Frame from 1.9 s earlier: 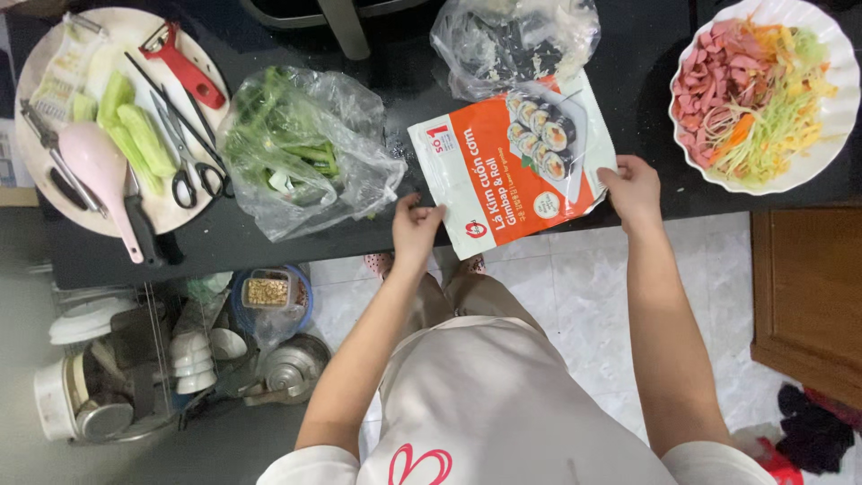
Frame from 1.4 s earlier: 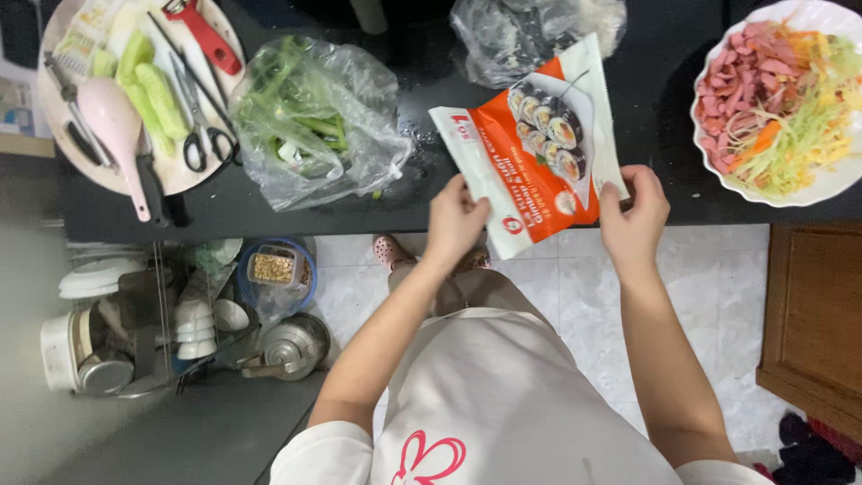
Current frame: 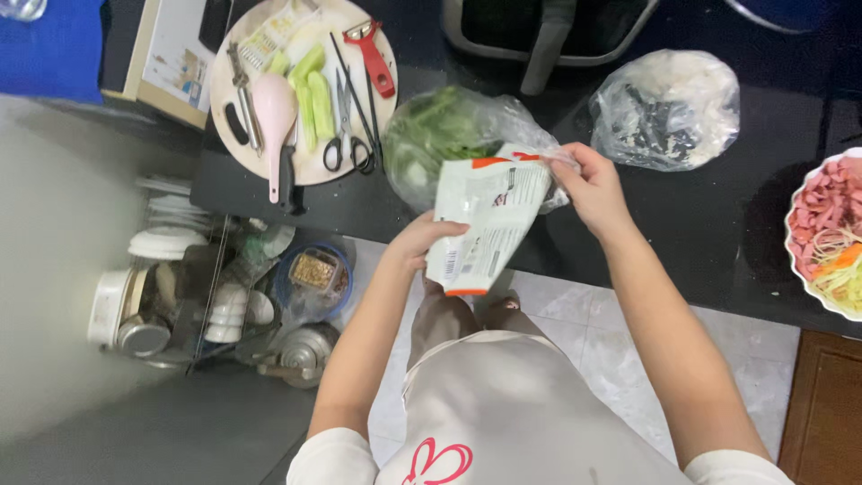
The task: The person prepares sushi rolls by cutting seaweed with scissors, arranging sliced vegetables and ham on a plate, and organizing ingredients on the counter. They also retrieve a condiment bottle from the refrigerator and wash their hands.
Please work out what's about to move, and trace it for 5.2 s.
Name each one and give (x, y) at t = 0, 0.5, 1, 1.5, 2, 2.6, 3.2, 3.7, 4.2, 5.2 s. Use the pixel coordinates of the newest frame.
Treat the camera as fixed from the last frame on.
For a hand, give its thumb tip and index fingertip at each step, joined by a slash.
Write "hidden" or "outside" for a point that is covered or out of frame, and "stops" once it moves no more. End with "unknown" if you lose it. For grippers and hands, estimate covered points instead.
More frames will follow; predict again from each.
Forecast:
orange and white seaweed packet: (482, 222) (461, 154) (542, 216) (709, 416) outside outside outside outside outside hidden
clear plastic bag of green vegetable scraps: (451, 143) (549, 147) (619, 217) outside outside outside outside outside outside hidden
left hand: (464, 231)/(475, 215) (453, 169)/(447, 149) (525, 213)/(522, 154) (697, 392)/(751, 350) outside outside outside outside outside outside
right hand: (555, 166)/(549, 161) (613, 191)/(602, 182) (701, 295)/(675, 276) outside outside outside outside outside outside outside

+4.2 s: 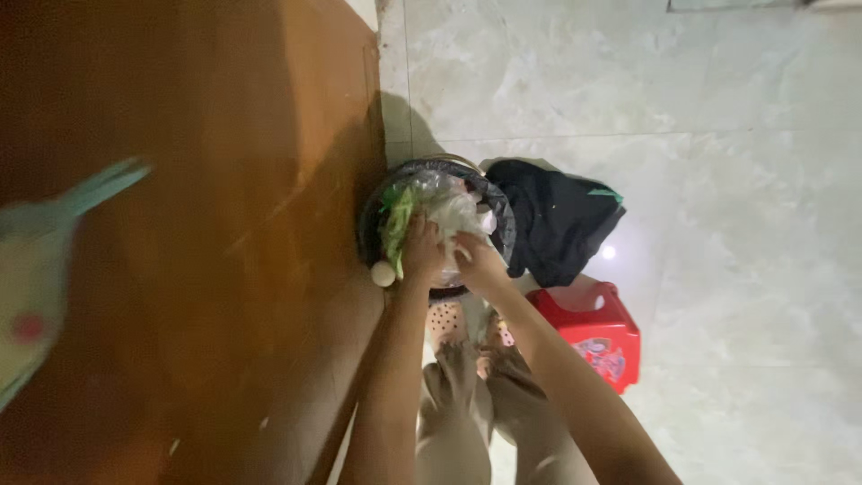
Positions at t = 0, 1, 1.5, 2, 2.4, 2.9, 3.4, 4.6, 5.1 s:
left hand: (443, 240)/(433, 221) outside outside outside outside outside outside outside outside
right hand: (458, 252)/(456, 234) outside outside outside outside outside outside outside outside

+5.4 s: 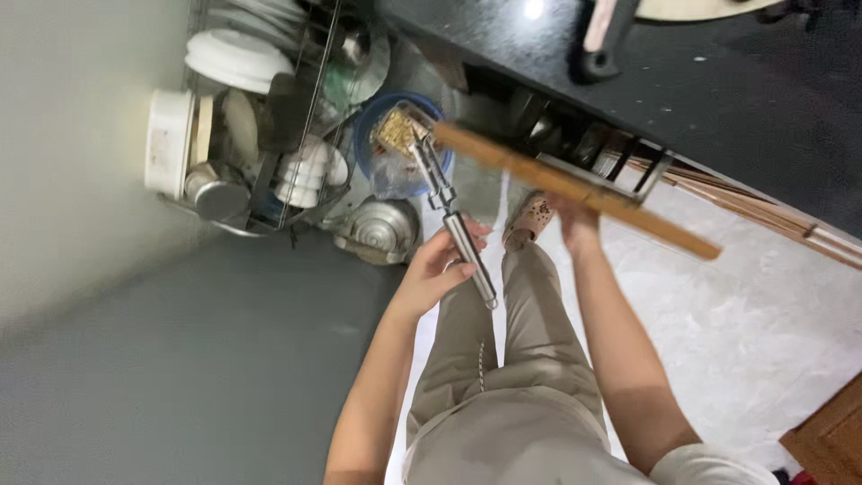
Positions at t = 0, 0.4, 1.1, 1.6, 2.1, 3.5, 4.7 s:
stainless steel peeler: (453, 217) (519, 213) hidden hidden hidden hidden hidden
wooden pull-out drawer with wire rack: (572, 190) (527, 231) (493, 240) (529, 205) (534, 162) hidden hidden
left hand: (473, 269)/(477, 233) (501, 252)/(492, 244) (527, 191)/(521, 175) (576, 233)/(577, 210) (548, 231)/(551, 209) outside (509, 16)/outside
right hand: (556, 190)/(588, 172) (545, 217)/(542, 211) (575, 303)/(570, 289) (584, 254)/(573, 246) (590, 197)/(587, 189) outside outside/(833, 53)

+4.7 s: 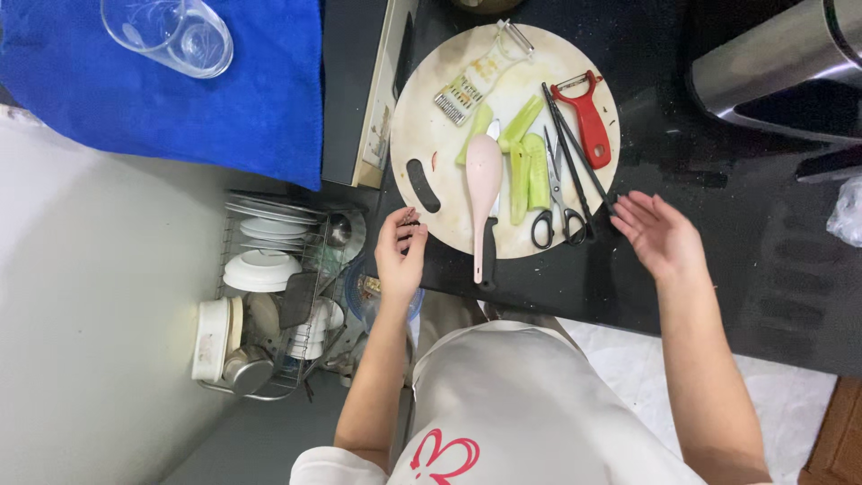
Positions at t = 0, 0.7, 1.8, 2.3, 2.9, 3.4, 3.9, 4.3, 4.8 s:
clear plastic bag of white rice: (847, 212) (847, 212) (847, 212) (847, 212) (847, 212) (847, 212) outside outside outside
pair of black chopsticks: (576, 155) (564, 150) (576, 188) stops
small green cucumber scrap: (692, 290) (692, 290) (692, 290) (687, 286) (681, 282) (675, 256) (669, 225) stops
left hand: (423, 226)/(411, 209) (440, 232)/(431, 209) (705, 366)/(711, 346) (614, 311)/(612, 292) (653, 299)/(657, 277) (539, 292)/(534, 275) (807, 310)/(807, 288) outside outside
right hand: (658, 197)/(631, 195) (563, 206)/(587, 190) (683, 348)/(707, 335) (687, 321)/(696, 323) (660, 283)/(666, 283) (560, 220)/(570, 200) outside outside outside

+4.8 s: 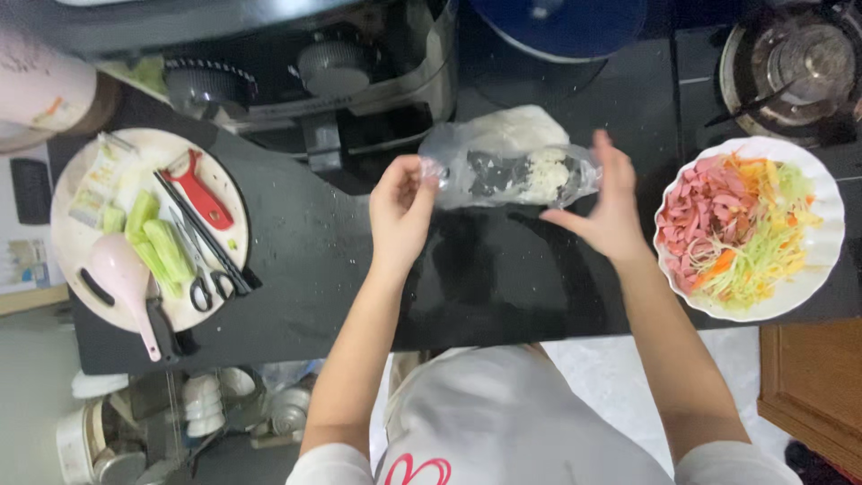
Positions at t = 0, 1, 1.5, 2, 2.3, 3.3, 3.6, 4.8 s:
clear plastic bag of white rice: (512, 164) (490, 230) (497, 223) (495, 240) (492, 251) (478, 249) (479, 242) (495, 200)
left hand: (440, 172)/(439, 167) (469, 241)/(479, 223) (453, 273)/(446, 234) (466, 239)/(479, 222) (467, 242)/(479, 242) (461, 240)/(457, 234) (435, 227)/(428, 221) (475, 286)/(484, 271)
right hand: (549, 203)/(597, 130) (450, 260)/(440, 213) (510, 193)/(477, 191) (521, 199)/(500, 199) (512, 240)/(498, 251) (499, 249)/(484, 242) (532, 248)/(524, 248) (555, 310)/(591, 290)

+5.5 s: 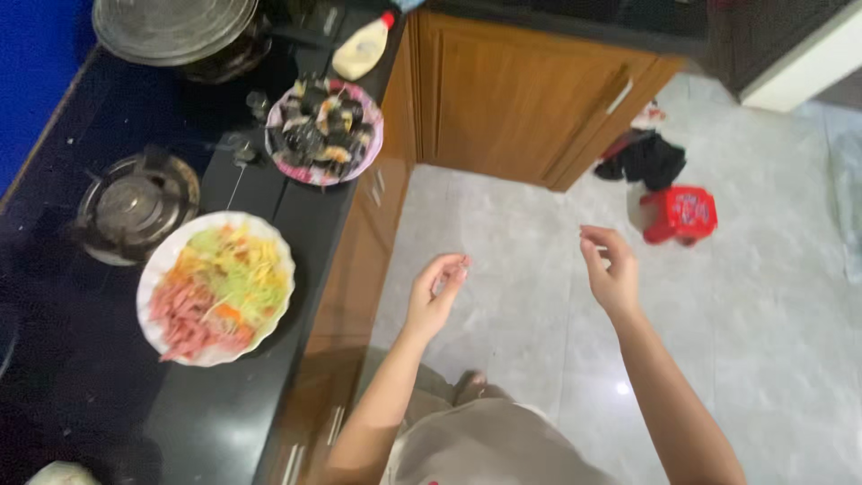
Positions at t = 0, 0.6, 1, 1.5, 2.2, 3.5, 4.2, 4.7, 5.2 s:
left hand: (463, 270)/(465, 259) (523, 20)/(526, 18) outside outside outside outside outside outside outside
right hand: (585, 240)/(584, 231) (611, 26)/(611, 19) outside outside outside outside outside outside outside

